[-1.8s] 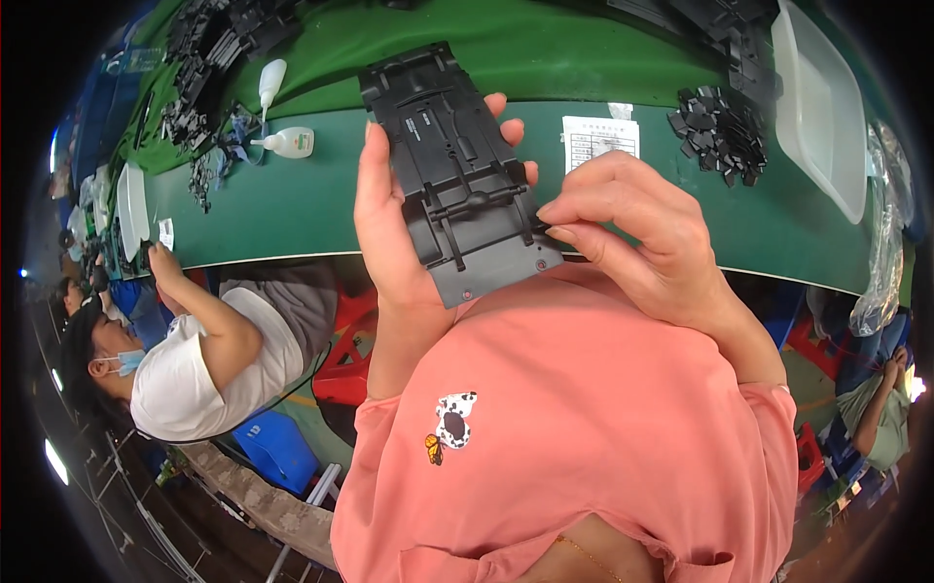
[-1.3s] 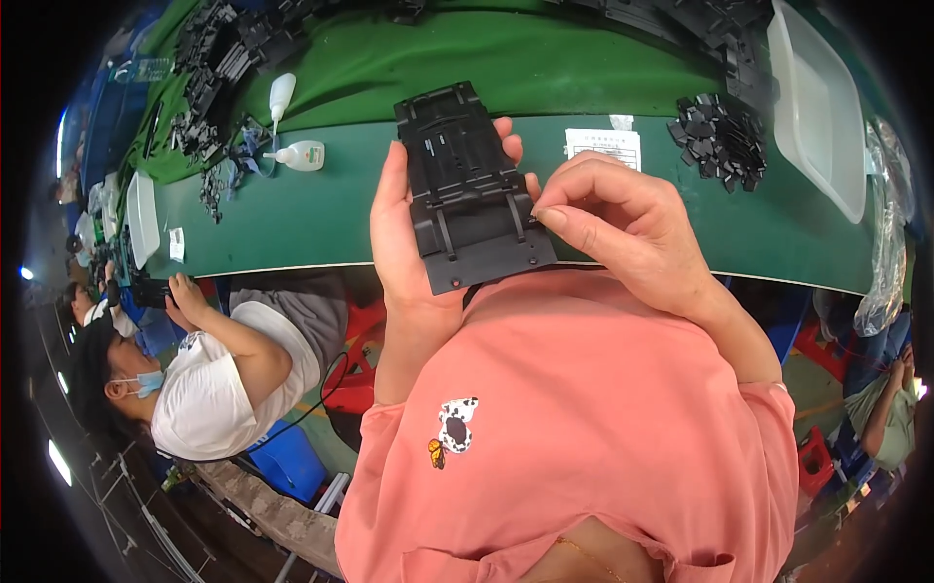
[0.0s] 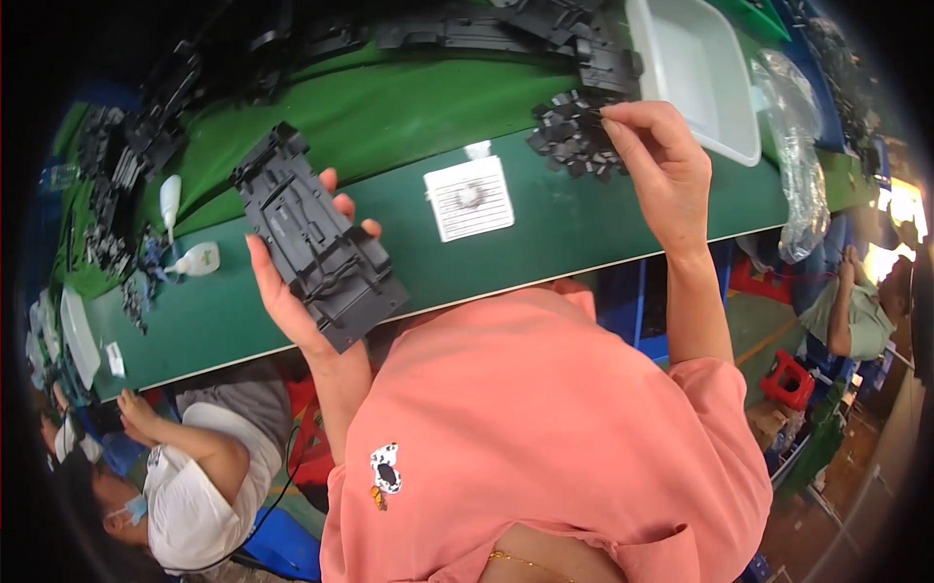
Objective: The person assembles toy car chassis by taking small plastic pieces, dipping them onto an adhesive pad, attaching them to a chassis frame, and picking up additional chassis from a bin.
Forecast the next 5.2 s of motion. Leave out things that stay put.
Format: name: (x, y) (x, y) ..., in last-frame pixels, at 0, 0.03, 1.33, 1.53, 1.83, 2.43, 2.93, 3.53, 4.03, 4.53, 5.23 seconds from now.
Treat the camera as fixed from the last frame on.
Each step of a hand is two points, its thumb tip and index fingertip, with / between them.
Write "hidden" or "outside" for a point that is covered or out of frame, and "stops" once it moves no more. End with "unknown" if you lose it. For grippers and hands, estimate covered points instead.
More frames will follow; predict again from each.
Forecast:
black toy car chassis: (317, 236) (318, 235) (339, 218) (342, 217) (343, 218) (343, 217) (343, 216) (338, 214) (354, 212) stops
small black plastic piece: (597, 112) (603, 113) (509, 170) (500, 179) (494, 194) (489, 171) (498, 180) (509, 169) (440, 262) (412, 307) (411, 313)
left hand: (249, 241)/(296, 174) (253, 238)/(300, 173) (280, 217)/(328, 159) (280, 215)/(331, 158) (280, 216)/(333, 158) (283, 213)/(334, 158) (282, 213)/(334, 157) (279, 215)/(329, 158) (284, 205)/(356, 154) stops
right hand: (614, 126)/(612, 116) (612, 130)/(610, 119) (530, 172)/(521, 158) (518, 178)/(513, 167) (512, 188)/(509, 181) (507, 174)/(502, 167) (519, 183)/(513, 178) (521, 162)/(526, 166) (460, 259)/(444, 247) (434, 307)/(410, 301) (445, 309)/(411, 310)

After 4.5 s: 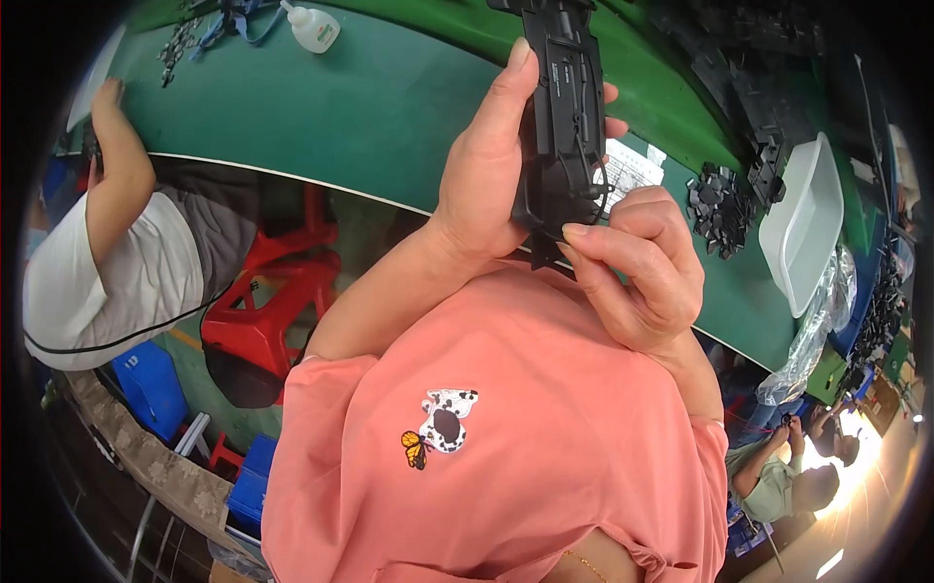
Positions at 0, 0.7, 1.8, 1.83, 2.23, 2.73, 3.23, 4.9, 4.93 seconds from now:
black toy car chassis: (562, 117) (568, 116) (519, 75) (518, 77) (479, 80) (483, 90) (433, 67) hidden hidden
small black plastic piece: (555, 238) (544, 241) (530, 244) (529, 247) (536, 239) (524, 241) hidden hidden hidden
left hand: (505, 48)/(593, 67) (522, 49)/(604, 71) (532, 189)/(545, 44) (529, 191)/(542, 42) (503, 192)/(479, 13) (479, 204)/(478, 26) (340, 33)/(442, 2) unknown
right hand: (564, 252)/(576, 232) (565, 260)/(567, 241) (556, 242)/(548, 268) (555, 244)/(548, 269) (559, 235)/(544, 258) (538, 246)/(532, 267) (692, 265)/(687, 276) (659, 263)/(666, 271) (659, 264)/(666, 272)

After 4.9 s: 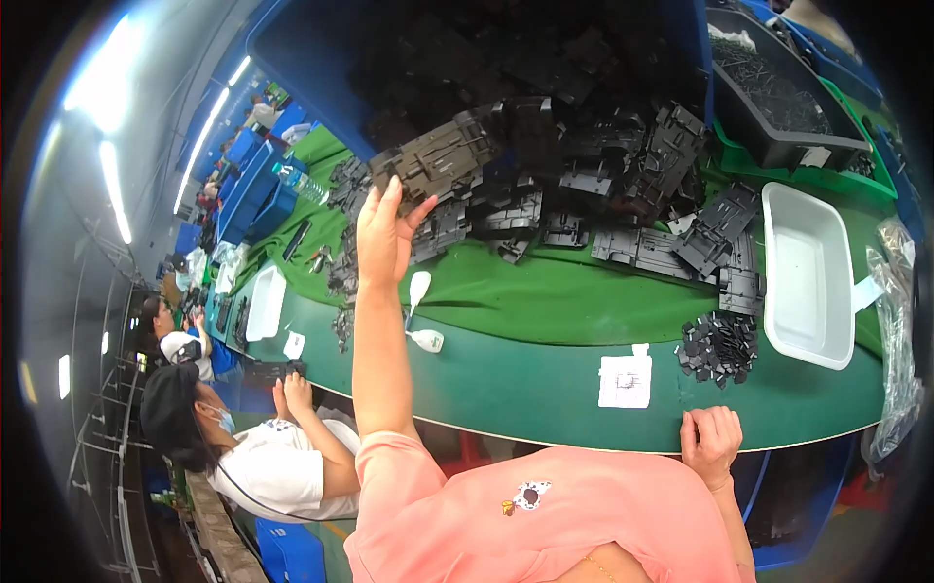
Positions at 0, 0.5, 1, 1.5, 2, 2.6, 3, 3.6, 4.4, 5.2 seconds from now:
black toy car chassis: (436, 159) (504, 292) (547, 375) (510, 369) (525, 356) (534, 362) (539, 365) stops
small black plastic piece: hidden hidden hidden hidden hidden (690, 357) (669, 366) (652, 373) (638, 373) (640, 366)
left hand: (395, 180)/(408, 167) (407, 317)/(435, 301) (432, 347)/(485, 340) (451, 361)/(509, 311) (468, 354)/(539, 330) unknown
right hand: (689, 416)/(694, 419) (693, 404)/(694, 400) (636, 391)/(632, 354) (576, 423)/(583, 381) (680, 381)/(677, 371) (697, 359)/(700, 348) (671, 373)/(674, 363) (659, 377)/(654, 368) (648, 372)/(650, 367) (650, 364)/(651, 363)

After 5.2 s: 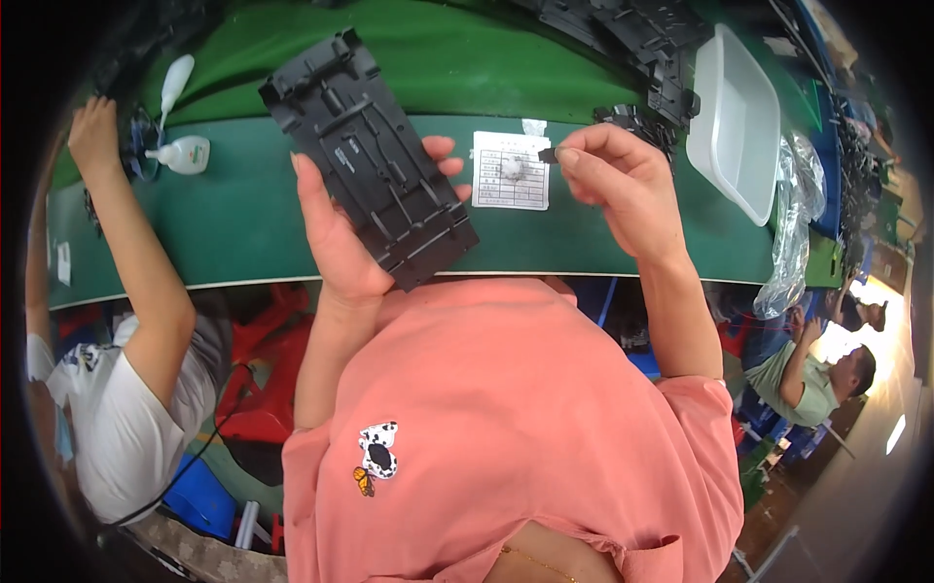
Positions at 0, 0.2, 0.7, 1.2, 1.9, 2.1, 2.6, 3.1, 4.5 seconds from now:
black toy car chassis: (372, 160) (370, 161) (375, 167) (377, 186) (384, 194) (381, 192) (328, 216) (334, 244) (354, 157)
small black plastic piece: (547, 154) (546, 163) (530, 198) (500, 256) (494, 267) (488, 265) (491, 257) (488, 257) hidden
left hand: (289, 163)/(414, 123) (283, 161)/(398, 111) (288, 155)/(403, 103) (270, 173)/(414, 112) (269, 181)/(430, 123) (265, 186)/(430, 125) (223, 329)/(373, 147) (230, 385)/(435, 197) (274, 166)/(365, 106)
right hand: (566, 155)/(564, 153) (564, 156)/(562, 160) (551, 206)/(549, 192) (532, 278)/(523, 257) (526, 287)/(515, 267) (521, 283)/(509, 264) (509, 267)/(498, 278) (501, 270)/(494, 289) (637, 122)/(635, 110)

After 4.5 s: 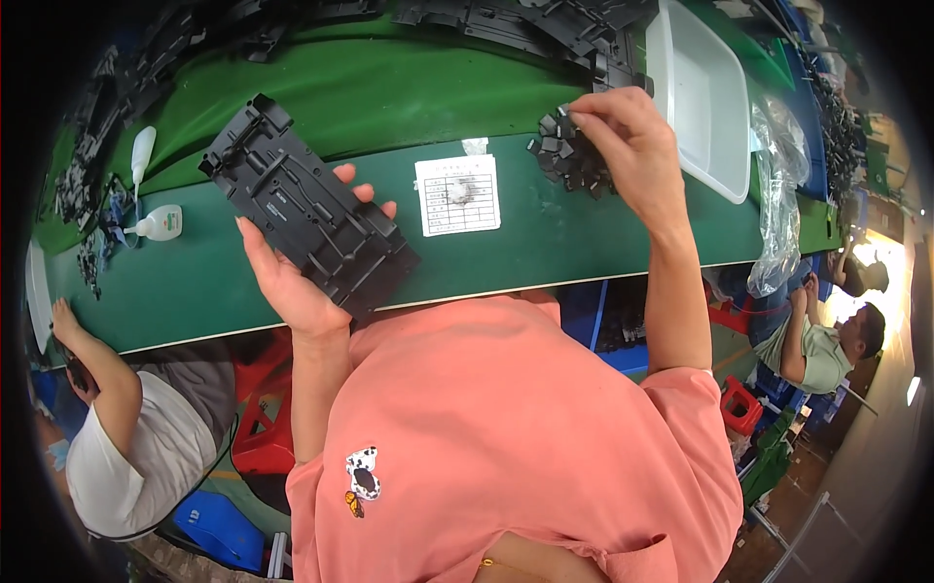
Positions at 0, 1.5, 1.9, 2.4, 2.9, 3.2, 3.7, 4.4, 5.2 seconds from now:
black toy car chassis: (306, 208) (304, 207) (303, 205) (302, 207) (309, 210) (318, 214) (305, 239) (302, 247) (218, 281)
small black plastic piece: (565, 111) (482, 189) (476, 172) (485, 179) (491, 187) (441, 269) (396, 301) (378, 309) (352, 321)
left hand: (237, 228)/(308, 158) (246, 222)/(317, 154) (249, 222)/(320, 155) (245, 221)/(328, 157) (246, 211)/(327, 149) (261, 173)/(357, 132) (253, 178)/(355, 139) (258, 178)/(362, 145) (201, 315)/(277, 154)
right hand: (582, 119)/(579, 107) (502, 190)/(504, 182) (496, 178)/(495, 171) (502, 190)/(500, 178) (505, 183)/(504, 187) (459, 268)/(452, 251) (430, 298)/(400, 298) unknown

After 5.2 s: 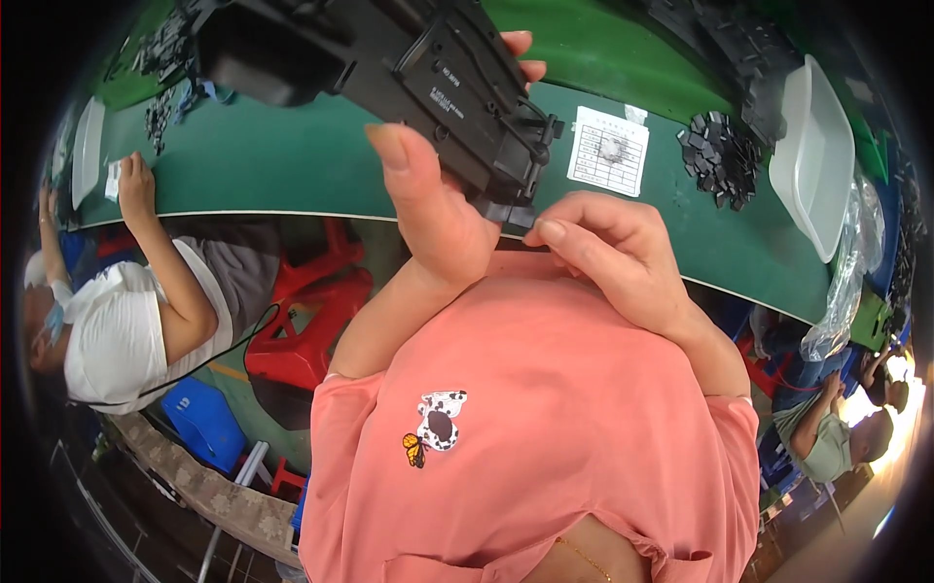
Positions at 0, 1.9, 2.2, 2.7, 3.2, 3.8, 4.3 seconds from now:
black toy car chassis: (416, 87) (426, 75) (364, 66) hidden (145, 36) stops
left hand: (345, 132)/(475, 28) (339, 61)/(435, 6) (281, 60)/(365, 8) unknown
right hand: (553, 226)/(542, 237) (638, 206)/(641, 210) (688, 235)/(690, 238) (681, 229)/(683, 233) (684, 227)/(685, 230) (679, 221)/(681, 224) (675, 229)/(678, 234)

